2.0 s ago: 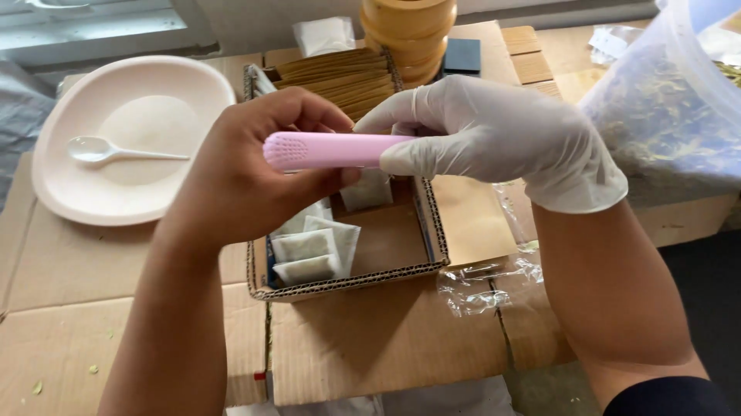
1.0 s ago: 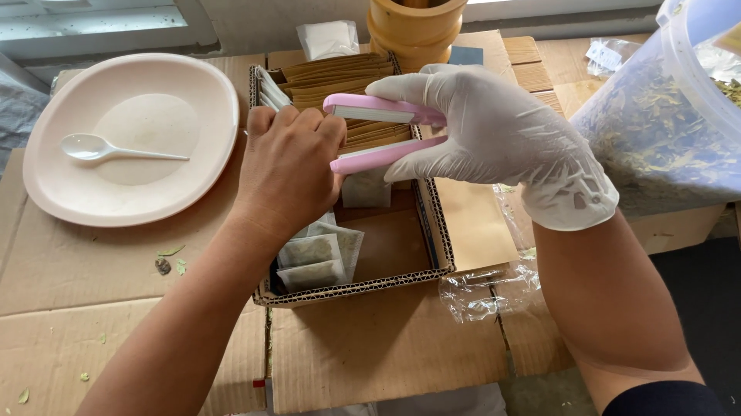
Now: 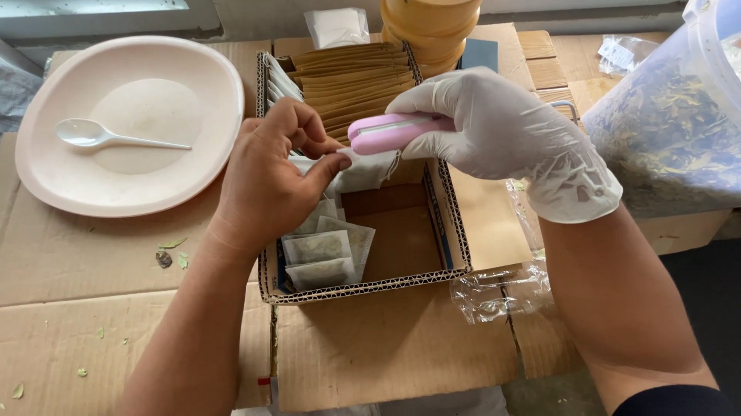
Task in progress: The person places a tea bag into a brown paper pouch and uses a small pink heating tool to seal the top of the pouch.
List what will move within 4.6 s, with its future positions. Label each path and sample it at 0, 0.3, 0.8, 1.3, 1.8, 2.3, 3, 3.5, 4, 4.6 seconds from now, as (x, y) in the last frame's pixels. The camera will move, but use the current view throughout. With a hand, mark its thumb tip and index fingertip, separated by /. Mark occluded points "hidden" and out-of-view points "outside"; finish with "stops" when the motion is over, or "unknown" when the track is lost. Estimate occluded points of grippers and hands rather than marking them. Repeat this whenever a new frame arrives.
pink heat sealer: (411, 131) (407, 133) (403, 131) (398, 137) (397, 134) (396, 131) (387, 132) (386, 132) (387, 120) (387, 114)
white tea bag with string: (366, 169) (362, 168) (364, 170) (367, 167) (372, 168) (370, 164) (370, 171) (370, 169) (370, 158) (368, 151)
left hand: (351, 157)/(319, 143) (344, 151)/(300, 141) (356, 166)/(327, 120) (355, 163)/(313, 84) (361, 175)/(341, 130) (364, 167)/(335, 145) (344, 147)/(342, 148) (345, 146)/(340, 156) (349, 152)/(349, 107) (353, 159)/(331, 142)
right hand: (397, 151)/(390, 131) (396, 156)/(402, 139) (391, 160)/(380, 116) (388, 162)/(375, 127) (388, 147)/(391, 142) (388, 144)/(396, 142) (387, 145)/(414, 143) (387, 144)/(404, 139) (387, 132)/(410, 128) (385, 123)/(425, 128)

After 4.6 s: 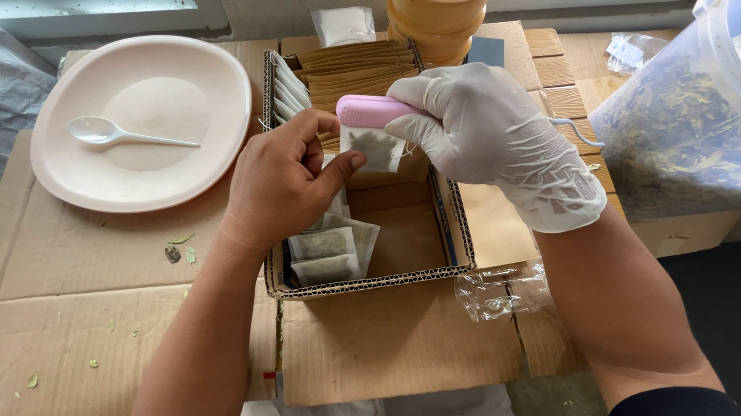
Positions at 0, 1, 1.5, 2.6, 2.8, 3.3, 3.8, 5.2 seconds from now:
pink heat sealer: (391, 112) (385, 122) (385, 123) (385, 126) (386, 128) stops
white tea bag with string: (372, 148) (371, 161) stops
left hand: (357, 156)/(336, 140) (354, 149)/(342, 145) (354, 151)/(341, 144) (354, 153)/(348, 137) (354, 154)/(350, 137) (356, 156)/(350, 139) (357, 156)/(355, 136) (359, 159)/(356, 140)
right hand: (389, 120)/(429, 126) (389, 137)/(412, 132) (387, 135)/(410, 133) (385, 138)/(405, 136) (388, 141)/(398, 135) (390, 141)/(400, 135) (390, 142)/(405, 135) (390, 144)/(394, 136)

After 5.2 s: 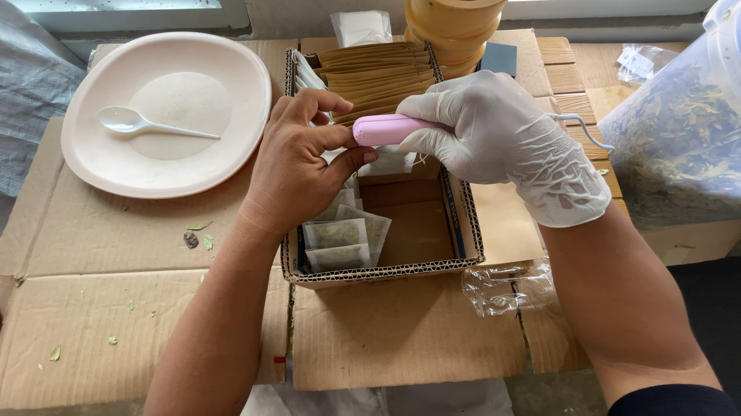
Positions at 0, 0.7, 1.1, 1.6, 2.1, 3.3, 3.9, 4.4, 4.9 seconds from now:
pink heat sealer: (405, 128) (407, 127) (409, 127) (405, 127) (410, 124) (478, 77) (466, 89) (470, 85) (484, 81)
white tea bag with string: (388, 159) (389, 159) (388, 159) (388, 159) (391, 157) (396, 166) (396, 175) (399, 169) (398, 161)
left hand: (377, 154)/(375, 136) (378, 155)/(374, 136) (376, 154)/(373, 138) (376, 154)/(375, 135) (383, 151)/(367, 128) (385, 167)/(388, 129) (383, 165)/(379, 172) (377, 164)/(381, 170) (370, 137)/(372, 118)
right hand: (408, 141)/(411, 133) (407, 143)/(410, 136) (407, 141)/(410, 134) (406, 144)/(413, 134) (417, 135)/(414, 134) (442, 104)/(446, 93) (440, 117)/(453, 115) (439, 112)/(458, 113) (436, 115)/(469, 114)

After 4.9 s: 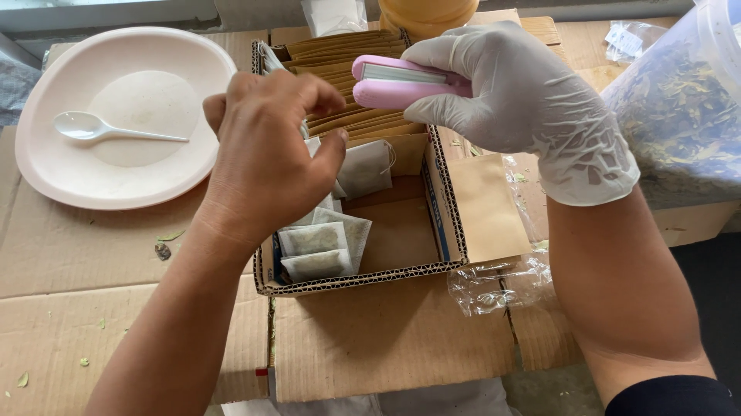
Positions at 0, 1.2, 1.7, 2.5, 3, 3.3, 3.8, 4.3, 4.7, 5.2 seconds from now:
pink heat sealer: (417, 84) (525, 111) (570, 130) (437, 158) stops
brown paper pouch: (487, 208) (487, 208) (487, 208) (487, 208) (495, 198) (494, 198) (533, 134) (378, 58) (344, 95) (383, 110)
left hand: (339, 136)/(339, 115) (482, 124)/(451, 95) (453, 142)/(495, 103) (453, 154)/(463, 126) (453, 138)/(465, 124) (452, 134)/(468, 131) (477, 110)/(474, 110) (317, 73)/(295, 79) (357, 144)/(285, 13) (415, 186)/(381, 3)
right hand: (408, 108)/(443, 106) (473, 139)/(475, 108) (484, 133)/(467, 103) (512, 114)/(493, 103) (506, 110)/(493, 105) (505, 109)/(492, 105) (512, 41)/(525, 76) (435, 68)/(417, 14) (404, 69)/outside (392, 88)/outside

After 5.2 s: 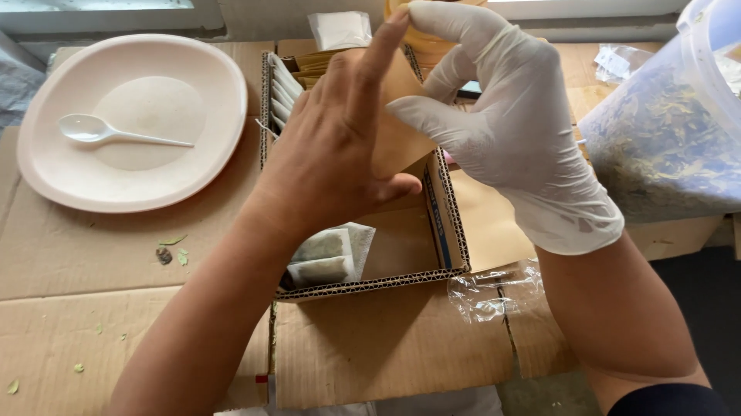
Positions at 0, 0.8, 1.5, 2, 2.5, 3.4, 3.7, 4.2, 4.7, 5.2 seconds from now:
brown paper pouch: (399, 121) (378, 134) (365, 120) (368, 133) (387, 160) (376, 181) (375, 183) (377, 181) (374, 185) (372, 169)
left hand: (418, 195)/(395, 22) (426, 184)/(373, 65) (379, 132)/(315, 35) (336, 123)/(317, 81) (358, 149)/(340, 103) (363, 165)/(338, 122) (364, 164)/(331, 130) (367, 167)/(333, 131) (364, 166)/(333, 129) (360, 164)/(341, 120)
right hand: (403, 102)/(403, 14) (411, 88)/(426, 106) (410, 71)/(426, 88) (411, 76)/(428, 88) (423, 112)/(393, 48) (400, 136)/(370, 96) (398, 143)/(371, 98) (399, 140)/(371, 95) (393, 139)/(371, 97) (399, 126)/(374, 84)

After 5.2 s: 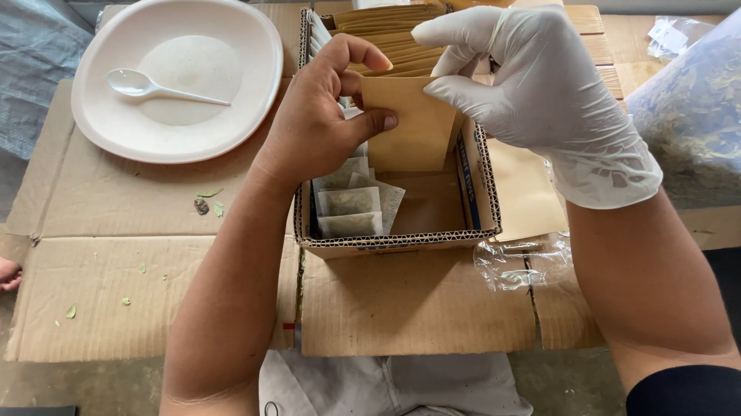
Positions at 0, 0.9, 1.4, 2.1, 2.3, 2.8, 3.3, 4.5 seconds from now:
brown paper pouch: (409, 124) (407, 127) (402, 128) (406, 132) (411, 124) (411, 130) (417, 136) (404, 65)
left hand: (395, 121)/(380, 74) (387, 99)/(374, 56) (391, 107)/(375, 71) (391, 104)/(368, 65) (400, 119)/(377, 54) (401, 110)/(405, 64) (392, 100)/(391, 97) (427, 162)/(372, 4)
right hand: (438, 81)/(417, 35) (427, 87)/(417, 35) (432, 86)/(410, 44) (430, 86)/(411, 45) (430, 78)/(421, 29) (420, 84)/(429, 30) (421, 93)/(422, 39) (451, 50)/(461, 24)

